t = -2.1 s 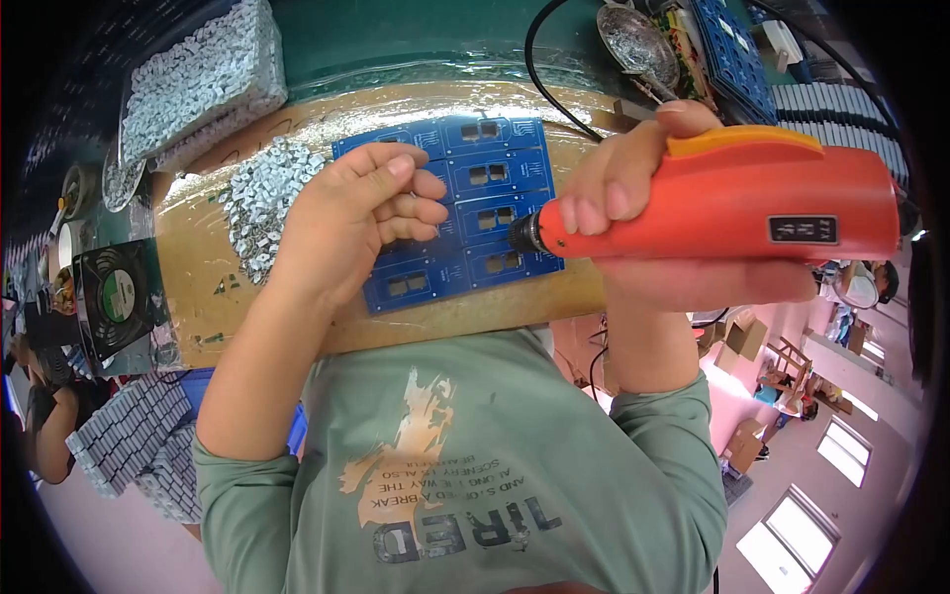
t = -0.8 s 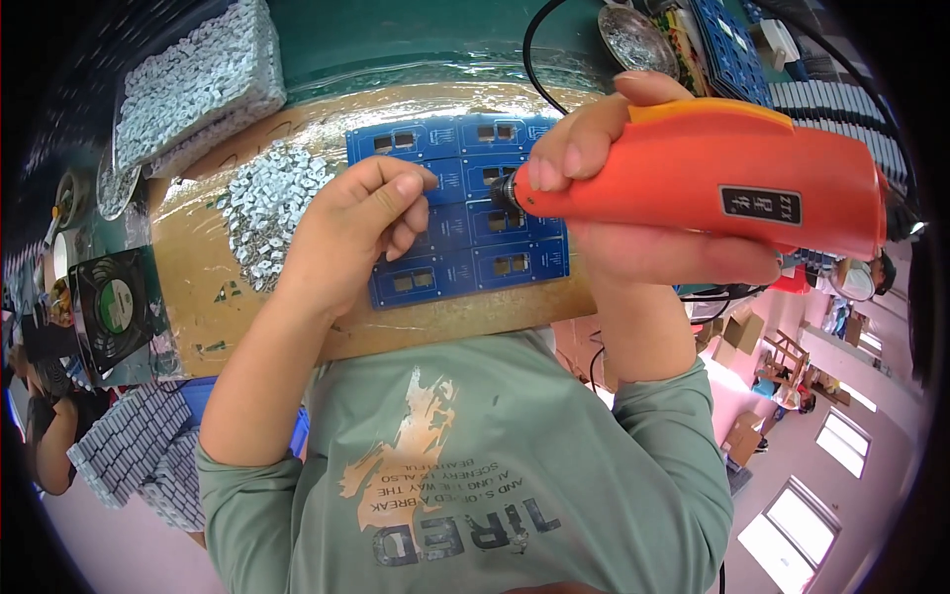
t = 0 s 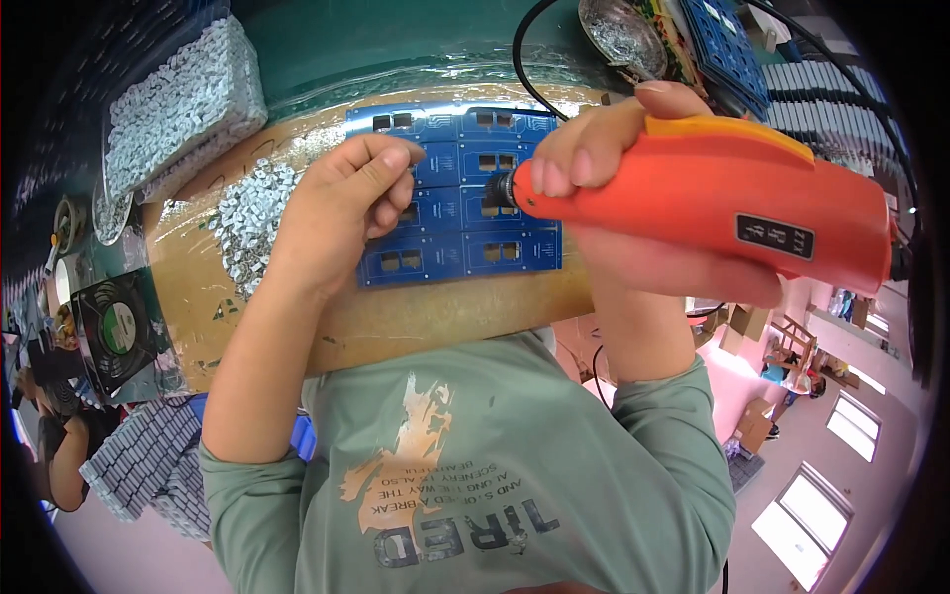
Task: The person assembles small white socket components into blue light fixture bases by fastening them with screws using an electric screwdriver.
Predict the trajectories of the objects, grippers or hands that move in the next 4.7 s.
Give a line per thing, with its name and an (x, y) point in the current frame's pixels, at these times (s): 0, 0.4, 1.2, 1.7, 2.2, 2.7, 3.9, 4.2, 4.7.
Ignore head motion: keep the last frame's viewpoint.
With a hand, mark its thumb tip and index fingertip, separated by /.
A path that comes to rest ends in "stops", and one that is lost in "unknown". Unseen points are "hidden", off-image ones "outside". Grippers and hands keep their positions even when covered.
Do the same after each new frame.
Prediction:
red electric screwdriver: (710, 196) (679, 174) (573, 20) (629, 72) (671, 169) (668, 261) (548, 26) (691, 183) (682, 222)
right hand: (788, 257)/(657, 81) (669, 168)/(548, 70) (702, 21)/outside (737, 104)/(532, 24) (762, 293)/(590, 52) (643, 275)/(611, 170) (630, 57)/(461, 28) (780, 318)/(613, 51) (720, 222)/(592, 114)

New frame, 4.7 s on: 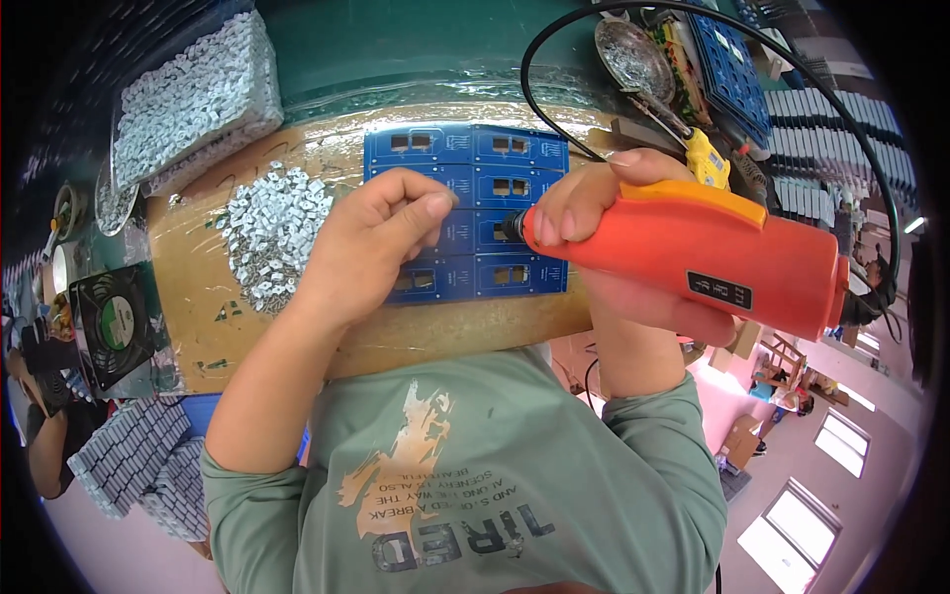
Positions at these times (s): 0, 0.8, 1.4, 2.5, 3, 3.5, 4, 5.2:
red electric screwdriver: (690, 255) (684, 253) (691, 250) (731, 156) (702, 103) (673, 94) (657, 102) (725, 250)
right hand: (723, 257)/(615, 150) (701, 262)/(607, 151) (694, 241)/(613, 143) (833, 303)/(689, 4) (786, 222)/(524, 23) (707, 188)/(501, 57) (722, 234)/(484, 74) (823, 356)/(690, 86)

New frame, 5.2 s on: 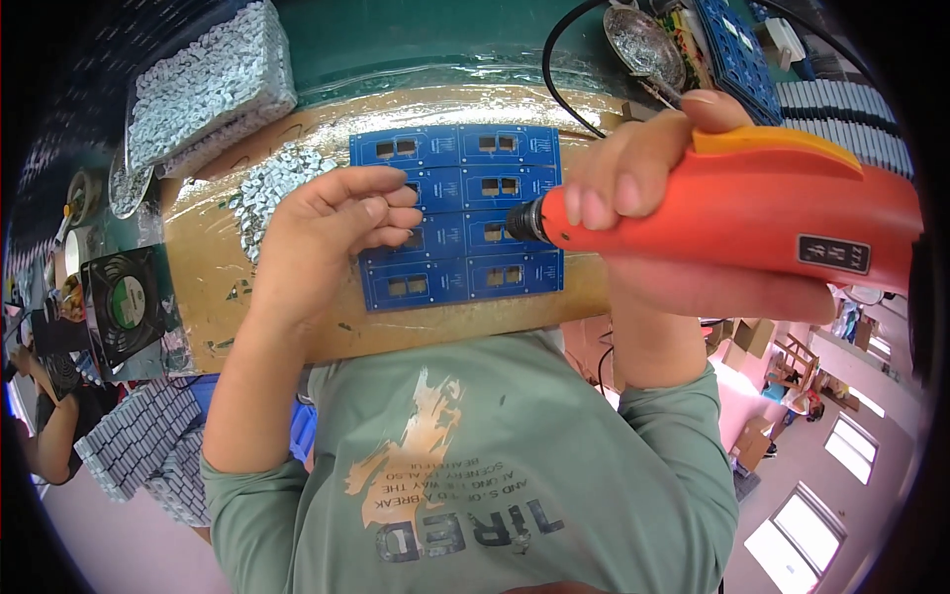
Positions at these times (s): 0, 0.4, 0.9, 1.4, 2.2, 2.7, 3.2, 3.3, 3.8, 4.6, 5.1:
red electric screwdriver: (735, 211) (731, 229) (725, 243) (700, 266) (695, 258) (688, 267) (693, 260) (691, 259) (688, 272) (729, 278) (724, 266)
left hand: (382, 200)/(398, 176) (419, 197)/(431, 185) (347, 225)/(361, 203) (341, 319)/(353, 284) (316, 294)/(315, 284) (333, 286)/(331, 279) (319, 287)/(316, 278) (318, 283)/(315, 273) (321, 280)/(319, 278) (503, 262)/(521, 235) (516, 266)/(552, 225)
right hand: (840, 332)/(682, 39) (814, 334)/(708, 109) (812, 342)/(715, 127) (787, 390)/(693, 174) (787, 387)/(685, 164) (778, 394)/(679, 168) (780, 402)/(703, 174) (779, 402)/(695, 178) (781, 398)/(694, 170) (804, 420)/(765, 168) (816, 433)/(758, 133)

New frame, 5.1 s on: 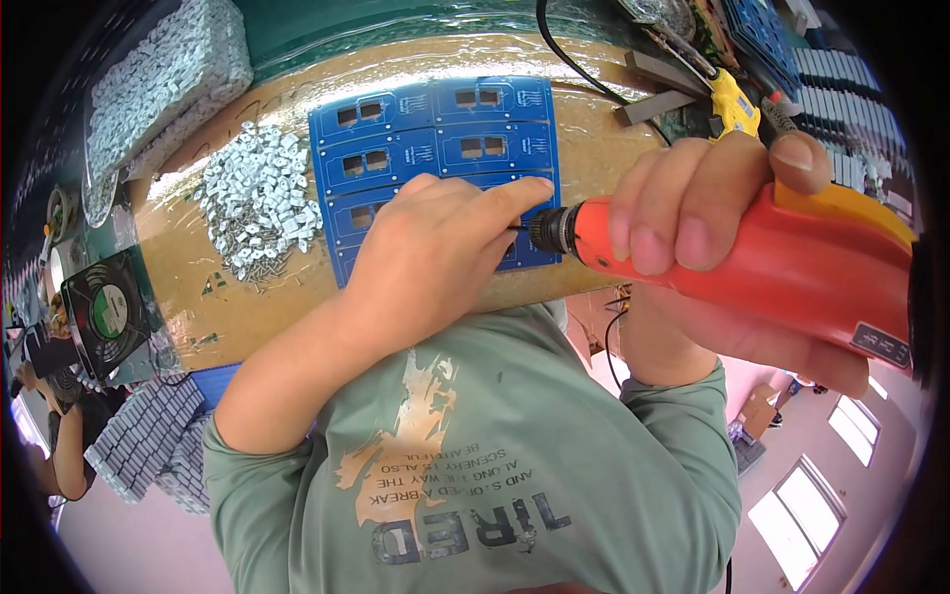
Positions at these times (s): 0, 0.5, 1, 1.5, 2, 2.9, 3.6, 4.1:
red electric screwdriver: (764, 260) (751, 275) (731, 278) (715, 286) (750, 290) (749, 225) (748, 216) (757, 215)
left hand: (503, 237)/(542, 190) (483, 217)/(554, 171) (486, 215)/(549, 171) (486, 211)/(553, 176) (397, 199)/(412, 161) (297, 294)/(296, 285) (295, 297)/(295, 287) (346, 306)/(343, 294)
right hand: (840, 469)/(832, 81) (827, 438)/(725, 66) (807, 456)/(677, 76) (740, 411)/(660, 172) (791, 444)/(794, 184) (810, 353)/(750, 119) (809, 338)/(738, 123) (804, 337)/(736, 118)

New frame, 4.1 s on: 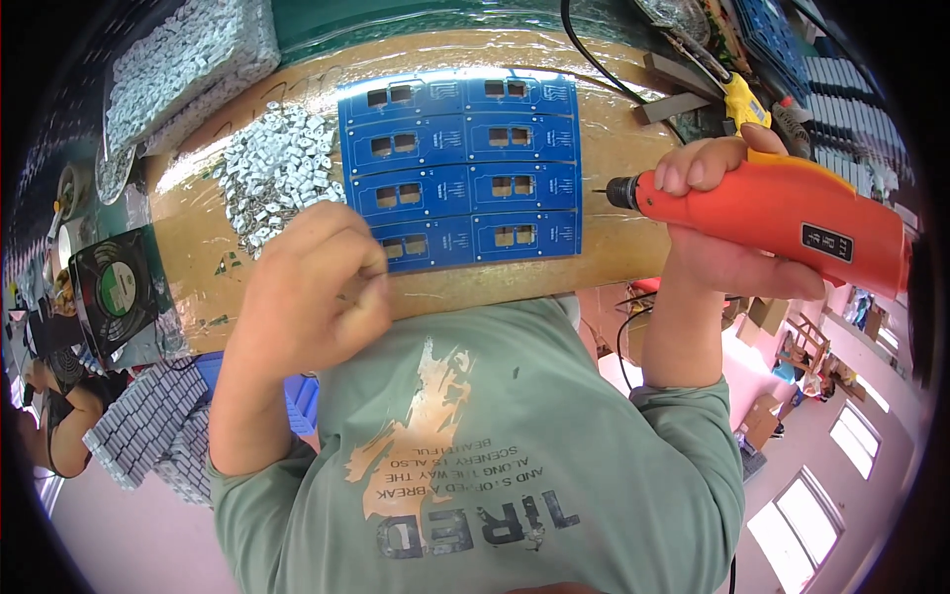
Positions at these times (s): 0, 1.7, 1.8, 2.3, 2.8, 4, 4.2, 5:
red electric screwdriver: (772, 211) (774, 253) (773, 246) (764, 177) (721, 223) (718, 261) (702, 189) (677, 119)
left hand: (367, 287)/(366, 274) (479, 233)/(476, 211) (481, 228)/(483, 204) (468, 191)/(471, 165) (451, 213)/(482, 201) (444, 206)/(482, 190) (442, 203)/(466, 192) (421, 274)/(433, 233)
right hand: (815, 332)/(752, 118) (788, 480)/(864, 152) (792, 487)/(873, 127) unknown

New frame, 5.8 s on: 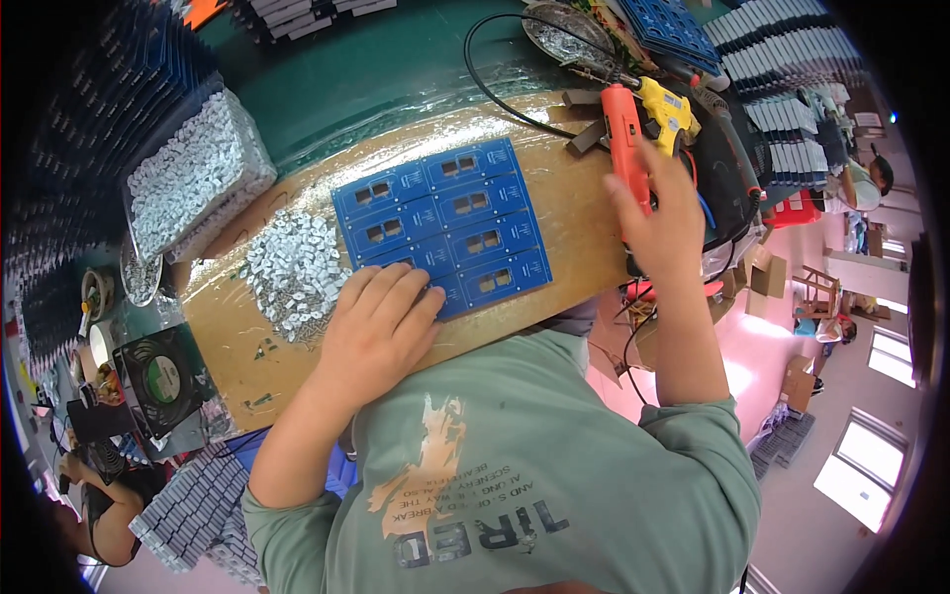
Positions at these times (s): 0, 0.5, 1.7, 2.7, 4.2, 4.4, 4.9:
red electric screwdriver: (628, 153) (634, 175) stops
blue circuit board panel with white sockets: (444, 232) (477, 183) (403, 95) (423, 102) (824, 117) (820, 146) (804, 141)
left hand: (428, 327)/(438, 294) (389, 226)/(382, 186) outside outside (369, 339)/(357, 311) (376, 330)/(352, 306) (370, 321)/(347, 301)
right hand: (604, 189)/(637, 142) (571, 159)/(563, 134) (514, 21)/(492, 14) (530, 34)/(513, 31) (858, 190)/(853, 182) (845, 206)/(841, 199) (831, 189)/(826, 185)

